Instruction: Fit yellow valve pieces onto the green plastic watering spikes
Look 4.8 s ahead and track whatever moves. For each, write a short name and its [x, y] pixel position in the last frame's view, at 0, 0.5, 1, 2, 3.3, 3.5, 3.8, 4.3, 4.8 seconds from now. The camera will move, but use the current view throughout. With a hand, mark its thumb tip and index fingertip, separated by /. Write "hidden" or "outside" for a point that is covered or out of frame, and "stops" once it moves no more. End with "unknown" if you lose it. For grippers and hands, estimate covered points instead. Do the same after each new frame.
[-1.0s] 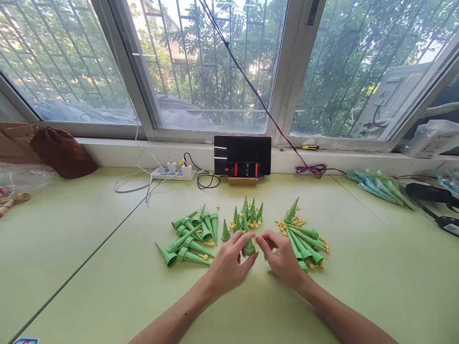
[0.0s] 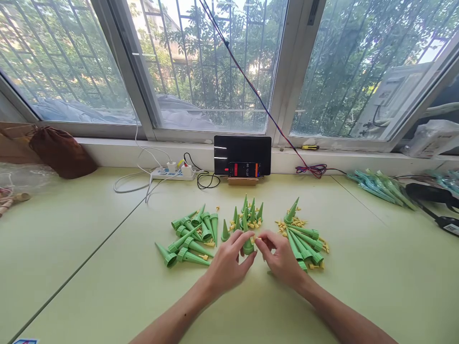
right hand: [256, 239]/[256, 248] [256, 238]/[267, 257] [255, 242]/[252, 243] [255, 241]/[252, 240] [255, 239]/[256, 252] [253, 243]/[249, 242] [254, 240]/[257, 253] [254, 241]/[253, 249] [255, 240]/[254, 249]

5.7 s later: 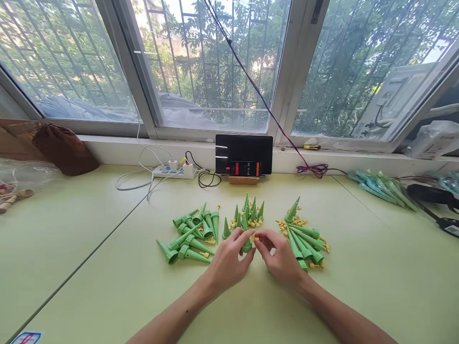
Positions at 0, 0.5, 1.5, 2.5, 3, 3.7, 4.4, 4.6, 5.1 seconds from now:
left hand: [252, 247]/[258, 233] [252, 247]/[256, 236] [254, 251]/[258, 240] [253, 251]/[257, 240] [253, 253]/[257, 242] [254, 253]/[257, 242] [254, 253]/[255, 244] stops
right hand: [256, 240]/[251, 239] [255, 239]/[252, 243] [257, 239]/[265, 254] [255, 241]/[255, 250] [256, 240]/[263, 256] stops

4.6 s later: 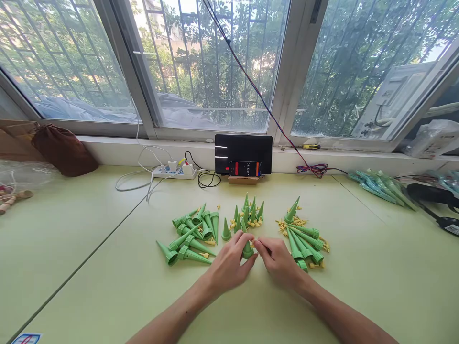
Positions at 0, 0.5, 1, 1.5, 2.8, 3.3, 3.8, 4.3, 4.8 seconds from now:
green plastic watering spike: [247, 246] [246, 246] [247, 246] [246, 245] [246, 246] [246, 246] [247, 246] [253, 255] [257, 249]
small yellow valve piece: [252, 244] [252, 244] [252, 244] [252, 244] [252, 245] [252, 244] [254, 245] [261, 258] [265, 258]
left hand: [253, 253]/[255, 244] [253, 254]/[255, 245] [253, 254]/[254, 245] [253, 254]/[254, 245] [253, 254]/[255, 247] [253, 254]/[256, 246] [253, 253]/[257, 243] [258, 266]/[262, 255] [259, 262]/[261, 241]
right hand: [255, 242]/[262, 257] [254, 242]/[263, 257] [254, 242]/[264, 257] [254, 242]/[264, 257] [254, 241]/[266, 257] [254, 241]/[264, 259] [257, 238]/[266, 257] [259, 234]/[258, 239] [265, 234]/[266, 245]

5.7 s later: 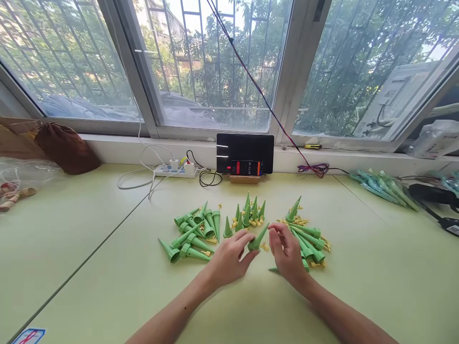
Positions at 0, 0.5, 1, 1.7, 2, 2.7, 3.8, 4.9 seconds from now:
green plastic watering spike: [257, 240] [224, 210] [229, 217] stops
small yellow valve piece: [264, 247] [233, 211] [237, 217] stops
green plastic watering spike: [217, 223] [217, 223] [217, 223] [217, 223] [217, 223] [217, 223] [220, 221] [268, 260]
left hand: [256, 250]/[257, 244] [228, 218]/[225, 216] [232, 223]/[228, 222] [235, 223]/[227, 217] [239, 230]/[237, 235] [216, 216]/[218, 221] [217, 222]/[218, 222] [225, 251]/[232, 246]
right hand: [272, 231]/[268, 233] [271, 230]/[265, 235] [268, 231]/[263, 237] [260, 235]/[261, 244] [258, 237]/[257, 245] [255, 243]/[254, 250] [254, 244]/[251, 252] [274, 222]/[274, 220]

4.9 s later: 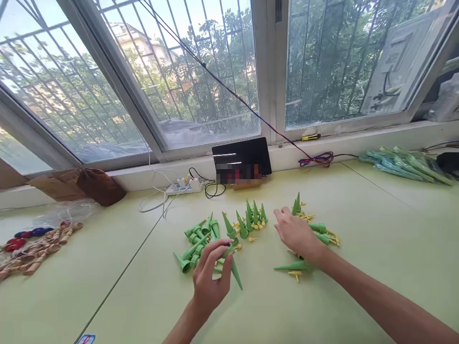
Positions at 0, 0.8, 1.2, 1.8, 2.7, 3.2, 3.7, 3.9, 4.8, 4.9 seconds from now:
green plastic watering spike: [234, 268] [262, 267] [260, 263] [257, 251] [262, 255] [260, 251] [257, 245] [256, 247] [256, 250] [256, 250]
left hand: [227, 258]/[231, 253] [261, 249]/[264, 249] [258, 246]/[260, 246] [252, 238]/[254, 235] [253, 240]/[254, 241] [255, 237]/[252, 242] [251, 233]/[254, 238] stops
right hand: [278, 223]/[278, 220] [290, 227]/[281, 228] [286, 224]/[280, 225] [269, 238]/[260, 243] [269, 245]/[261, 250] [265, 246]/[255, 245] [267, 242]/[255, 236] [266, 242]/[258, 242] stops

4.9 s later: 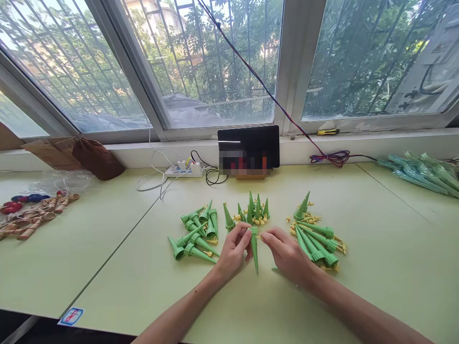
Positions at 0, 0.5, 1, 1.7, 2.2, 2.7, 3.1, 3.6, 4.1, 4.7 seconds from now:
left hand: [253, 231]/[253, 233] [253, 232]/[253, 234] [254, 234]/[253, 235] [254, 234]/[254, 236] [253, 231]/[252, 234] [256, 235]/[255, 238] [258, 239]/[258, 242] [253, 233]/[254, 237] [255, 234]/[254, 239] [256, 236]/[255, 240]
right hand: [270, 239]/[257, 240] [267, 240]/[259, 243] [264, 244]/[260, 248] [263, 241]/[263, 249] [263, 244]/[262, 246] [264, 242]/[267, 252] [266, 241]/[263, 247] [264, 242]/[257, 236] [265, 242]/[260, 243] [264, 244]/[263, 251]

